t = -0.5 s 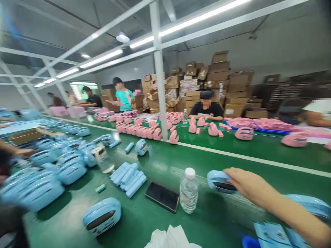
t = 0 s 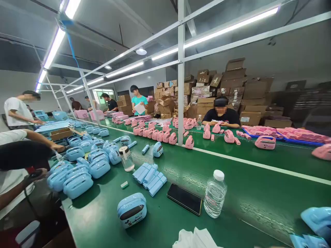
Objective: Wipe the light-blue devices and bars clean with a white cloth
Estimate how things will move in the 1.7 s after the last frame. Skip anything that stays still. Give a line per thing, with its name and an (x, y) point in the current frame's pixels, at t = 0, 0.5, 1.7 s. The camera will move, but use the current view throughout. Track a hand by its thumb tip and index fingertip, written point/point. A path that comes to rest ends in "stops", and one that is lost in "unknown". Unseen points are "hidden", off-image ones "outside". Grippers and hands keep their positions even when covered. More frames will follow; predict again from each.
light-blue speaker with handle: hidden (191, 228) (171, 213)

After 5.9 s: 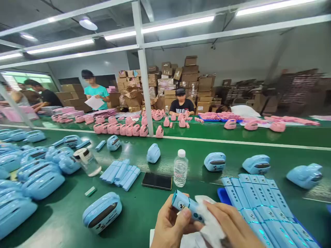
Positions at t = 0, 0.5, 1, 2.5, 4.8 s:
white wiping cloth: hidden hidden (149, 242) hidden (199, 156)
light-blue microphone bar: (188, 206) (198, 215) hidden (173, 237) (156, 157)
light-blue speaker with handle: (215, 162) (215, 162) (215, 162) (215, 162) (194, 160)
left hand: (189, 207)/(189, 200) (174, 227)/(175, 211) (110, 224)/(116, 222) (163, 239)/(166, 211) (162, 150)/(155, 157)

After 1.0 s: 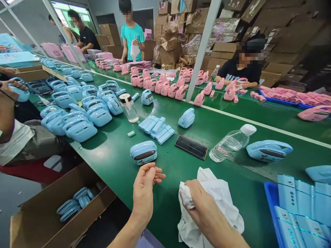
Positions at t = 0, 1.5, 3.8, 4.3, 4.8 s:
white wiping cloth: (187, 196) hidden (254, 141) outside hidden
light-blue microphone bar: hidden (232, 215) (198, 125) (225, 124) (225, 124)
light-blue speaker with handle: (269, 151) (269, 151) (239, 142) (286, 160) (265, 207)
left hand: (152, 167)/(155, 166) (230, 217)/(221, 186) (207, 119)/(197, 124) (241, 122)/(226, 106) outside/(275, 194)

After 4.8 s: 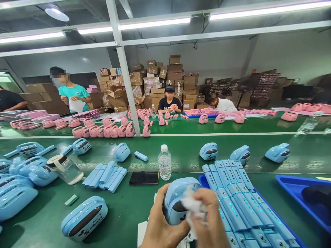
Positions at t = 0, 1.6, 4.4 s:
white wiping cloth: hidden (171, 213) (213, 158)
light-blue speaker with handle: (179, 200) (164, 208) (137, 151)
left hand: (191, 215)/(177, 187) (158, 193)/(166, 185) (185, 188)/(182, 174)

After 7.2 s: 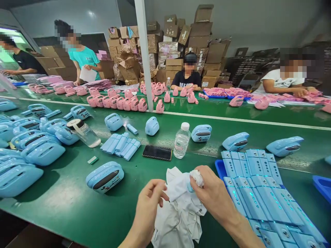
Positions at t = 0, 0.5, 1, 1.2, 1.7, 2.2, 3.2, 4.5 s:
white wiping cloth: (196, 178) (200, 173) (173, 166) (186, 165) (204, 178) (208, 163) (249, 142) (248, 225)
light-blue microphone bar: (190, 187) (182, 168) (167, 173) (166, 179) (197, 198) (149, 133) (154, 129) (154, 129)
light-blue speaker with handle: (201, 133) (201, 133) (201, 133) (201, 133) (201, 133) (201, 133) (229, 138) (211, 195)
left hand: (166, 183)/(167, 189) (150, 173)/(152, 178) (146, 177)/(149, 180) (164, 179)/(166, 171) (184, 188)/(188, 209) (151, 134)/(155, 145) (188, 160)/(179, 141) (202, 217)/(194, 171)
right hand: (194, 178)/(196, 182) (190, 168)/(192, 167) (171, 164)/(171, 166) (177, 159)/(180, 169) (210, 160)/(198, 178) (208, 144)/(212, 160) (236, 129)/(233, 120) (229, 214)/(214, 177)

